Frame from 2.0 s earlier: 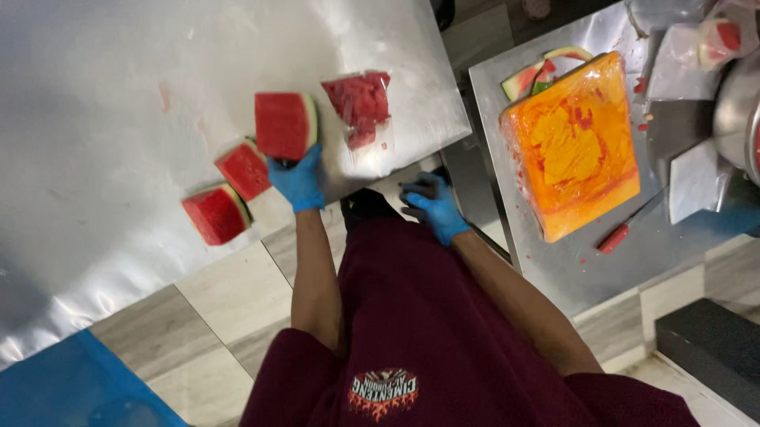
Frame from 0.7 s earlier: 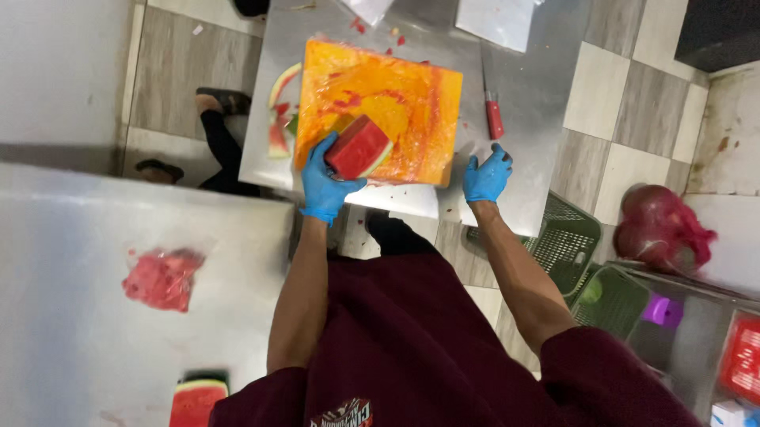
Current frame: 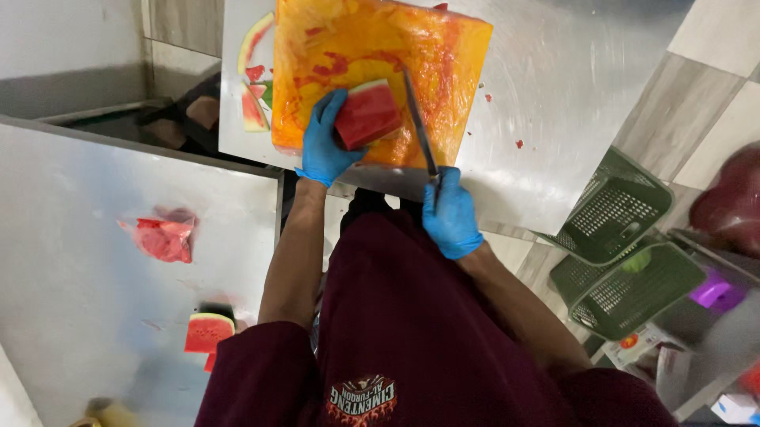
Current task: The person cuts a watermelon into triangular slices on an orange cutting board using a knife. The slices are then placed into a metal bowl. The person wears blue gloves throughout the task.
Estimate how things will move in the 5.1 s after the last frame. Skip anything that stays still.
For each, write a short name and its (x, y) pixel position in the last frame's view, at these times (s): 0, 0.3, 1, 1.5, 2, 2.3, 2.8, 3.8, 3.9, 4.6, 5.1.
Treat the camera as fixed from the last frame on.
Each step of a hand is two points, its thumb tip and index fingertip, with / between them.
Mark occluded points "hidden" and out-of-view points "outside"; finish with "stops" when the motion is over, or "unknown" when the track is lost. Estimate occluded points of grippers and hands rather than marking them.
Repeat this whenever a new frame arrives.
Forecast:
red-handled knife: (423, 133) (417, 140) (413, 138) (412, 139) (412, 136) (412, 135) (411, 136) (401, 136) (404, 137) (403, 139) (386, 111)
right hand: (430, 180)/(441, 166) (424, 179)/(437, 174) (423, 175)/(436, 172) (421, 178)/(434, 173) (420, 177)/(433, 173) (421, 175)/(435, 173) (418, 171)/(430, 169) (415, 187)/(424, 173) (416, 187)/(425, 176) (416, 185)/(426, 176) (388, 138)/(403, 129)

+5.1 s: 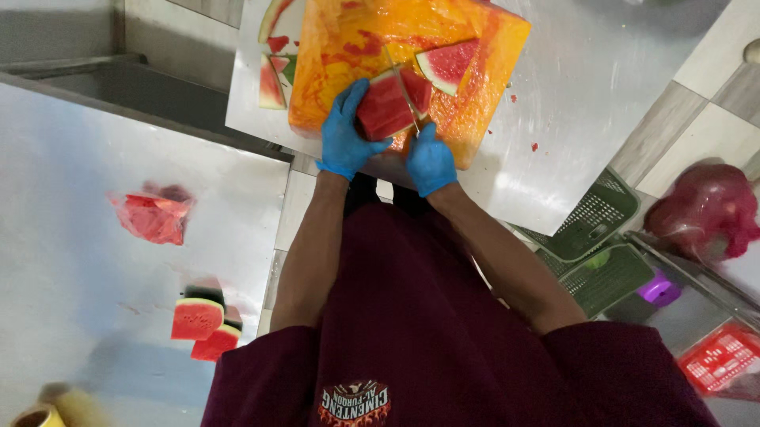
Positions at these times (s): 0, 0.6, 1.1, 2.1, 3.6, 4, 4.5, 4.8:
red-handled knife: (408, 101) (419, 129) (417, 126) (414, 134) (403, 129) (392, 116) (401, 136) (401, 137)
watermelon chunk: (385, 107) (383, 105) (383, 104) (378, 108) (376, 108) (370, 112) stops
left hand: (395, 134)/(368, 72) (388, 136)/(365, 76) (389, 136)/(363, 74) (387, 140)/(354, 78) stops
right hand: (407, 130)/(422, 121) (426, 181)/(437, 176) (422, 167)/(435, 166) (422, 184)/(433, 181) (408, 163)/(421, 159) (388, 136)/(406, 127) (409, 181)/(421, 177) (411, 182)/(424, 182)

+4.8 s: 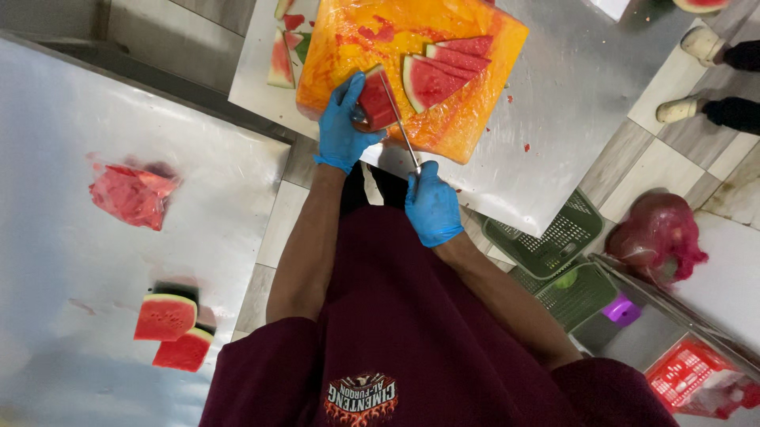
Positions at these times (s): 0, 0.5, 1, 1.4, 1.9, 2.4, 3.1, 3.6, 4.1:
red-handled knife: (404, 130) (402, 131) (393, 122) (396, 103) (401, 136) (397, 138) (397, 136) (395, 135) (389, 132)
right hand: (411, 175)/(424, 176) (408, 171)/(420, 171) (391, 143)/(406, 140) (396, 130)/(397, 135) (407, 185)/(418, 177) (403, 184)/(414, 181) (403, 180)/(414, 177) (402, 178)/(413, 175) (390, 162)/(401, 156)

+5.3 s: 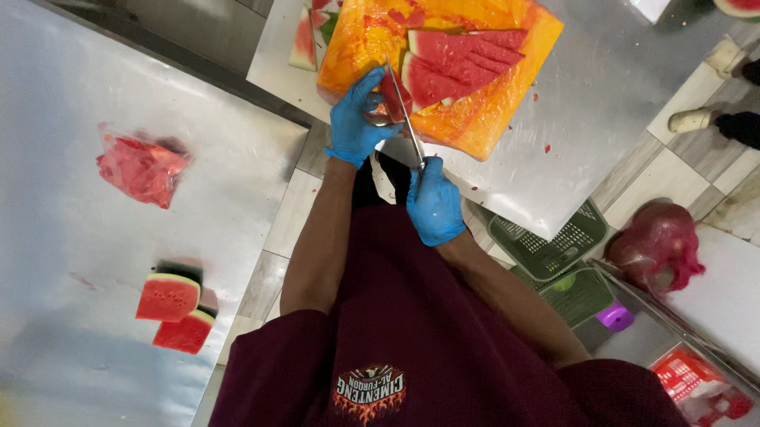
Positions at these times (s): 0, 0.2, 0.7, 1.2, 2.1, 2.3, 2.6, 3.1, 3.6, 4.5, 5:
red-handled knife: (408, 123) (414, 123) (412, 123) (407, 120) (395, 103) (400, 91) (502, 150) (577, 109) stops
bunch of triangular watermelon slices: (457, 65) (457, 65) (457, 65) (457, 65) (457, 65) (457, 65) (451, 67) (450, 63) (441, 65) (416, 78) (403, 89)
left hand: (409, 123)/(386, 61) (409, 124)/(385, 59) (410, 120)/(385, 58) (409, 121)/(387, 60) (406, 117)/(384, 60) (407, 115)/(386, 56) (409, 113)/(397, 53) (417, 130)/(357, 49) (416, 113)/(378, 27) (371, 18)/(394, 42) (411, 29)/(432, 45)
right hand: (415, 172)/(424, 165) (416, 173)/(428, 169) (417, 173)/(428, 170) (405, 156)/(418, 153) (389, 127)/(408, 125) (393, 124)/(403, 123) (483, 161)/(495, 161) (519, 58)/outside (507, 57)/(509, 20) (452, 20)/(448, 51) (387, 18)/(425, 46)

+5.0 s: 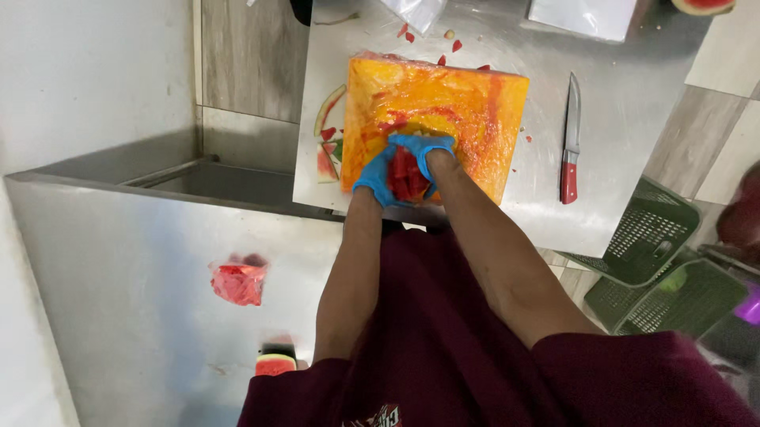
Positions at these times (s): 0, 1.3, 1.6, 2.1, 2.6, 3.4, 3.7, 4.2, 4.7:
red-handled knife: (571, 140) (571, 140) (565, 132) (537, 165) (503, 204) (443, 180) stops
watermelon chunk: (275, 365) (275, 365) (275, 365) (267, 386) (268, 352) (417, 162) stops
bunch of triangular watermelon slices: (407, 172) outside hidden hidden hidden hidden hidden hidden hidden
left hand: (399, 130)/(421, 131) outside (382, 203)/(377, 192) (290, 334)/(287, 373) (294, 316)/(270, 329) (419, 181)/(392, 138) stops
right hand: (379, 127)/(419, 128) outside (542, 160)/(581, 134) (541, 164)/(567, 161) (517, 215)/(523, 210) (452, 209)/(462, 204) stops

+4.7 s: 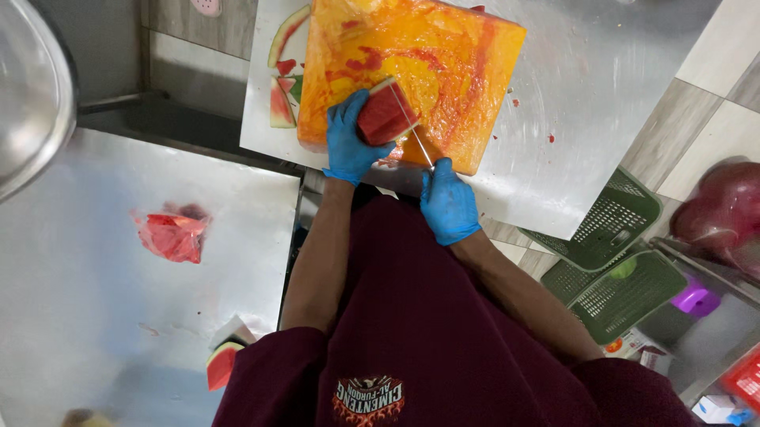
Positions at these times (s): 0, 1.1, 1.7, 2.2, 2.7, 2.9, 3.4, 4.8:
red-handled knife: (416, 135) (413, 118) (442, 134) (433, 156) (425, 143) (425, 145) (424, 146) (418, 151)
watermelon chunk: (386, 113) (380, 109) (394, 128) (397, 136) (391, 133) stops
left hand: (395, 141)/(367, 87) (402, 141)/(372, 85) (412, 116)/(365, 84) (408, 140)/(372, 87) (406, 145)/(374, 90) stops
right hand: (425, 173)/(437, 171) (414, 139)/(430, 131) (467, 119)/(478, 113) (441, 168)/(453, 161) (439, 168)/(451, 164) (439, 168)/(449, 164) (437, 166)/(448, 163) (435, 180)/(445, 178)

